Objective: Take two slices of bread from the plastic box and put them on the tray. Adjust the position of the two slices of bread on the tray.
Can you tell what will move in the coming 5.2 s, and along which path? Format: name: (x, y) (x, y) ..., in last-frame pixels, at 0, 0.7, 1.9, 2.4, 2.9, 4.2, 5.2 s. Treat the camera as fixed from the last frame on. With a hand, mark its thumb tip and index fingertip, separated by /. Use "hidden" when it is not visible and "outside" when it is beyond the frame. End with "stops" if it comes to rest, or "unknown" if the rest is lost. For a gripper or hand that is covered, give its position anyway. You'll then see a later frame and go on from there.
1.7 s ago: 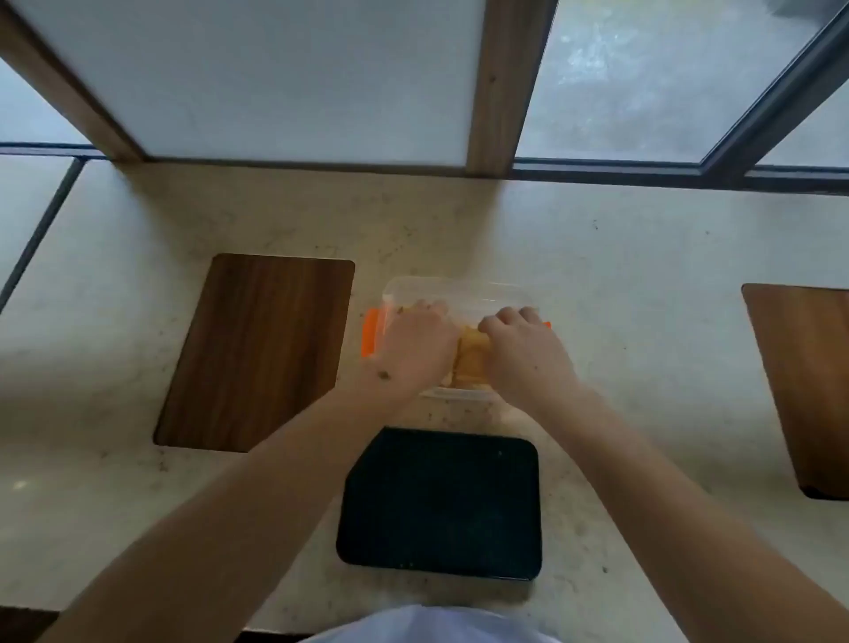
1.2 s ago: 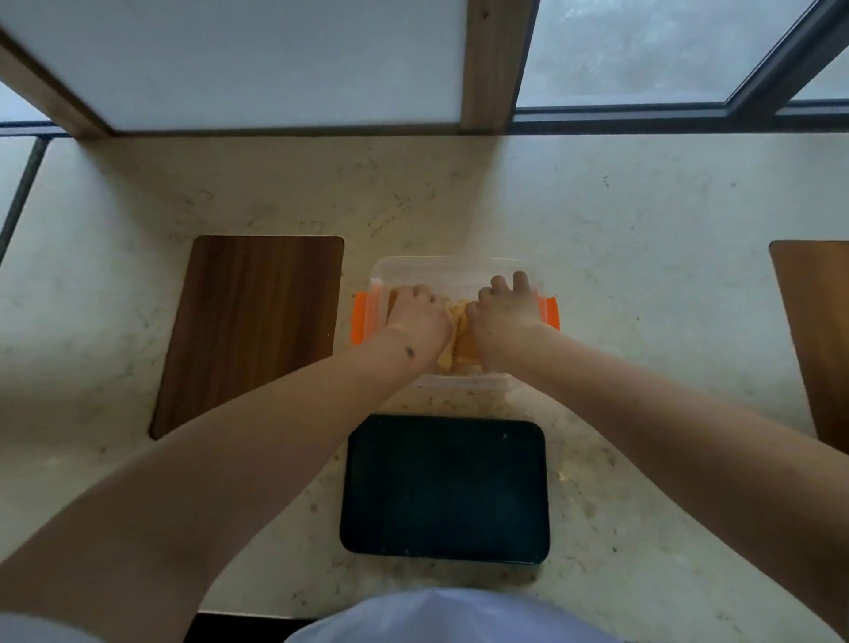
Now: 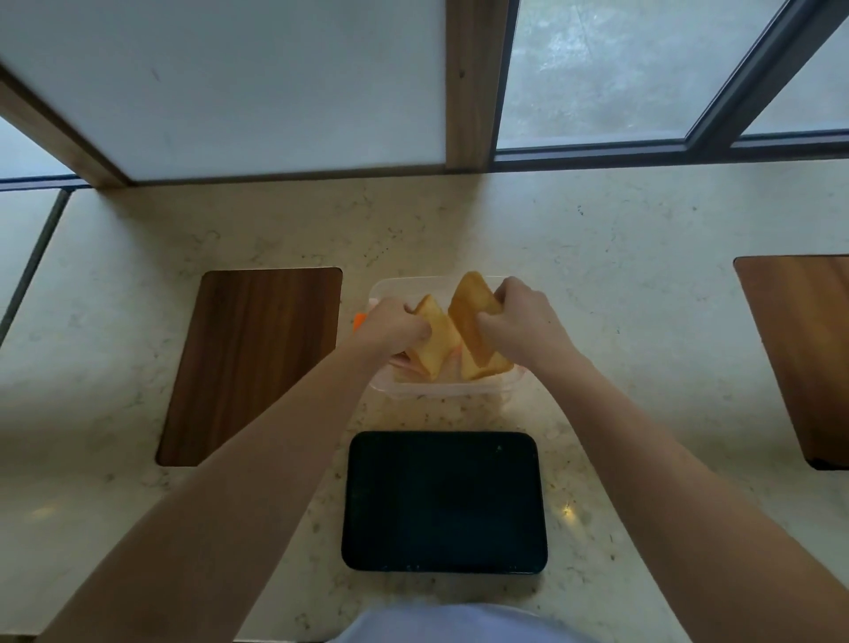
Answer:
brown-crusted end slice of bread: (479, 322) (493, 456) (492, 488) (490, 485) (497, 471) stops
pale slice of bread: (431, 337) (367, 461) (368, 507) (375, 521) (382, 520) (482, 556) (501, 535)
left hand: (426, 332)/(426, 326) (359, 458)/(345, 443) (357, 511)/(342, 488) (365, 522)/(354, 503) (375, 520)/(362, 501) (480, 574)/(477, 523) (458, 509)/(463, 510)
right hand: (488, 315)/(491, 309) (501, 457)/(503, 454) (514, 494)/(532, 473) (488, 528)/(491, 458) (502, 501)/(496, 453) (504, 548)/(507, 534) (524, 527)/(534, 513)

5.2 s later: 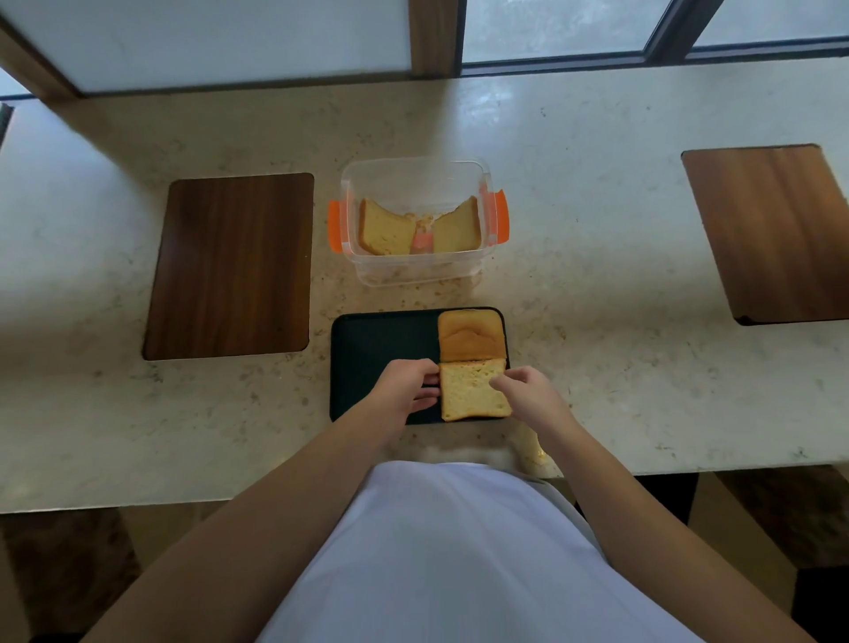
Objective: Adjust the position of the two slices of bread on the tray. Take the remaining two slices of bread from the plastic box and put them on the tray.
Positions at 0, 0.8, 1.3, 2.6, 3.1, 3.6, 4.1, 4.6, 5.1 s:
pale slice of bread: (387, 229) (387, 229) (387, 229) (387, 229) (387, 227) (388, 225) (388, 223) (403, 249) (394, 248)
left hand: (434, 368)/(439, 373) (438, 370)/(440, 372) (444, 366)/(442, 362) (431, 329)/(431, 328) (400, 227)/(408, 219) (395, 229)/(396, 223) (399, 237)/(406, 209) (409, 252)/(404, 232) (383, 243)/(384, 241)
right hand: (492, 375)/(502, 369) (495, 386)/(501, 382) (491, 385)/(498, 363) (481, 340)/(477, 334) (451, 220)/(439, 217) (449, 229)/(445, 221) (445, 242)/(452, 221) (447, 228)/(448, 224) (437, 226)/(437, 226)

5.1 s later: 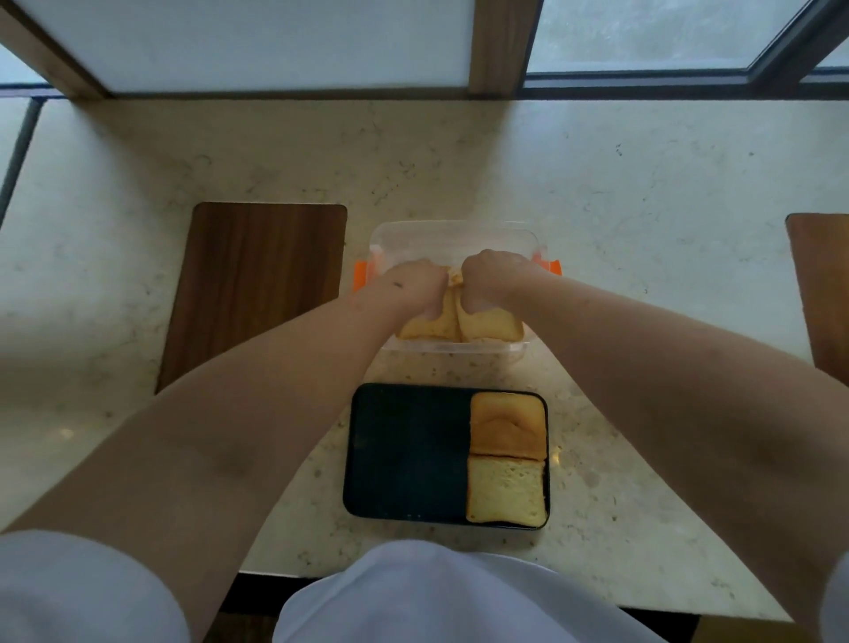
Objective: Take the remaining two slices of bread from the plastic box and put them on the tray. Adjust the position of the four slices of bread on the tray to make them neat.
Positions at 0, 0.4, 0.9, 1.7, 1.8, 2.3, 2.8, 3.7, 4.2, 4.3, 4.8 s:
pale slice of bread: (488, 313) (489, 304) (488, 298) (494, 480) (479, 494) (404, 478) (361, 455) (361, 451) (359, 440) (356, 443) (352, 504)
pale slice of bread: (428, 314) (429, 293) (438, 261) (325, 444) (322, 468) (324, 474) (320, 458) (318, 463) (325, 461) (325, 461) (376, 443)
left hand: (417, 305)/(418, 307) (424, 284)/(430, 291) (421, 258)/(424, 257) (325, 446)/(303, 424) (323, 466)/(302, 442) (325, 475)/(312, 451) (320, 459)/(307, 436) (315, 464)/(305, 440) (322, 463)/(308, 442) (321, 463)/(308, 441) (373, 448)/(344, 413)
right hand: (480, 295)/(481, 297) (483, 282)/(482, 282) (502, 271)/(496, 280) (507, 447)/(509, 431) (489, 462)/(494, 445) (434, 465)/(445, 458) (394, 447)/(402, 439) (397, 458)/(418, 393) (395, 447)/(417, 382) (393, 450)/(416, 382) (400, 490)/(403, 476)

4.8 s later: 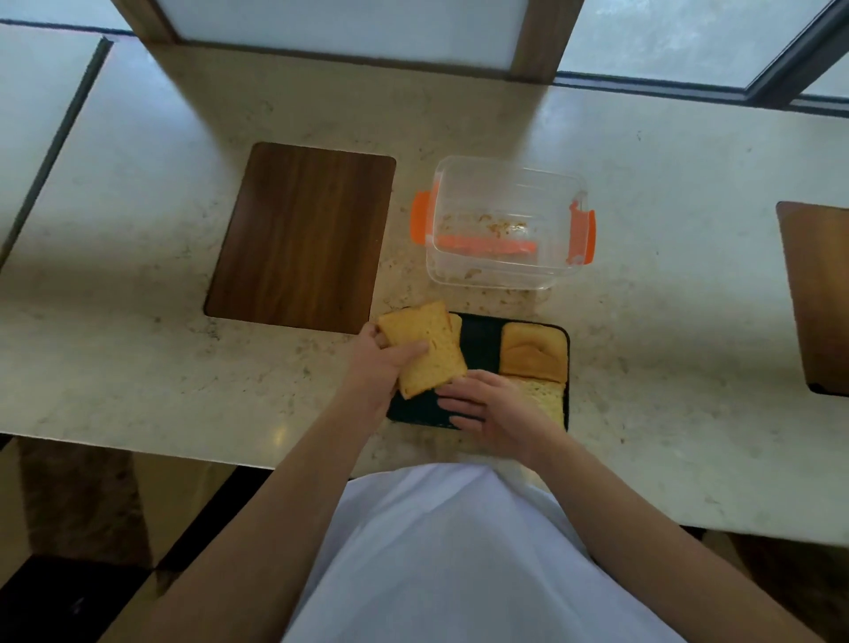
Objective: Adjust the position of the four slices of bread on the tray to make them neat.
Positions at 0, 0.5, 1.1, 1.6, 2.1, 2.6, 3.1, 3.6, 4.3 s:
pale slice of bread: (423, 347) (458, 380) (426, 393) (424, 393) (423, 395) (423, 395) (423, 395) (426, 393) (438, 394)
left hand: (426, 344)/(393, 323) (436, 364)/(428, 363) (400, 392)/(392, 388) (396, 395)/(391, 391) (399, 355)/(396, 351) (412, 351)/(403, 349) (430, 352)/(415, 354) (397, 359)/(402, 379) (411, 362)/(401, 348)
right hand: (449, 379)/(445, 378) (484, 388)/(490, 386) (449, 391)/(460, 376) (444, 397)/(458, 373) (449, 370)/(462, 348) (450, 366)/(460, 348) (461, 366)/(470, 350) (454, 393)/(463, 390) (464, 393)/(472, 392)

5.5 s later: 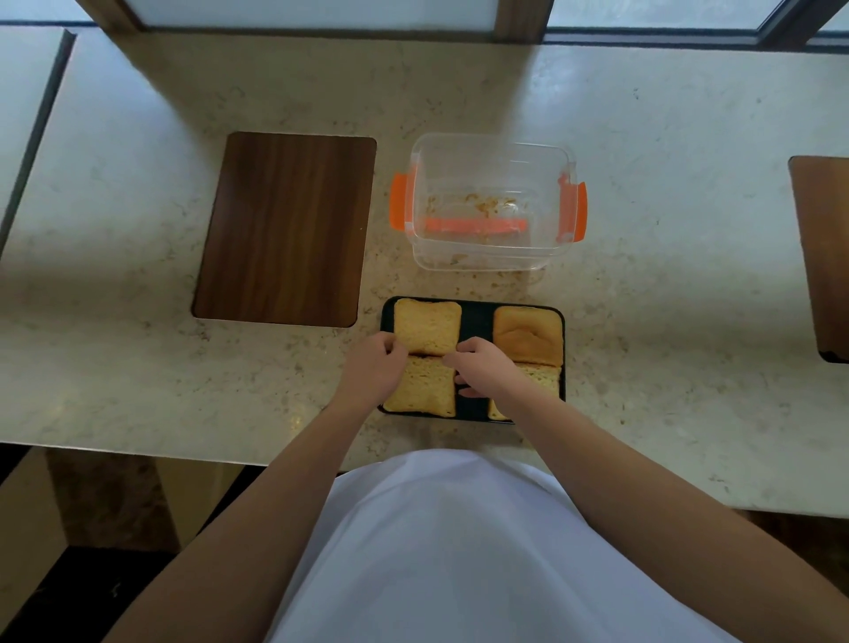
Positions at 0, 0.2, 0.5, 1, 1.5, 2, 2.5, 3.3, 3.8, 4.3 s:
pale slice of bread: (527, 392) (527, 392) (527, 392) (527, 392) (527, 392) (527, 392) (527, 395) (508, 394) stops
left hand: (399, 344)/(403, 361) (400, 337)/(400, 324) (483, 333)/(487, 320) (515, 340)/(510, 317) (512, 339)/(505, 323) (498, 335)/(490, 328) (498, 372)/(490, 366) (487, 376)/(482, 376) (481, 349)/(470, 334) (494, 350)/(484, 337)
right hand: (444, 355)/(457, 344) (458, 345)/(467, 337) (546, 341)/(548, 338) (547, 343)/(559, 336) (545, 346)/(559, 334) (530, 340)/(539, 332) (543, 367)/(553, 364) (521, 376)/(531, 365) (530, 362)/(545, 350) (534, 362)/(540, 357)

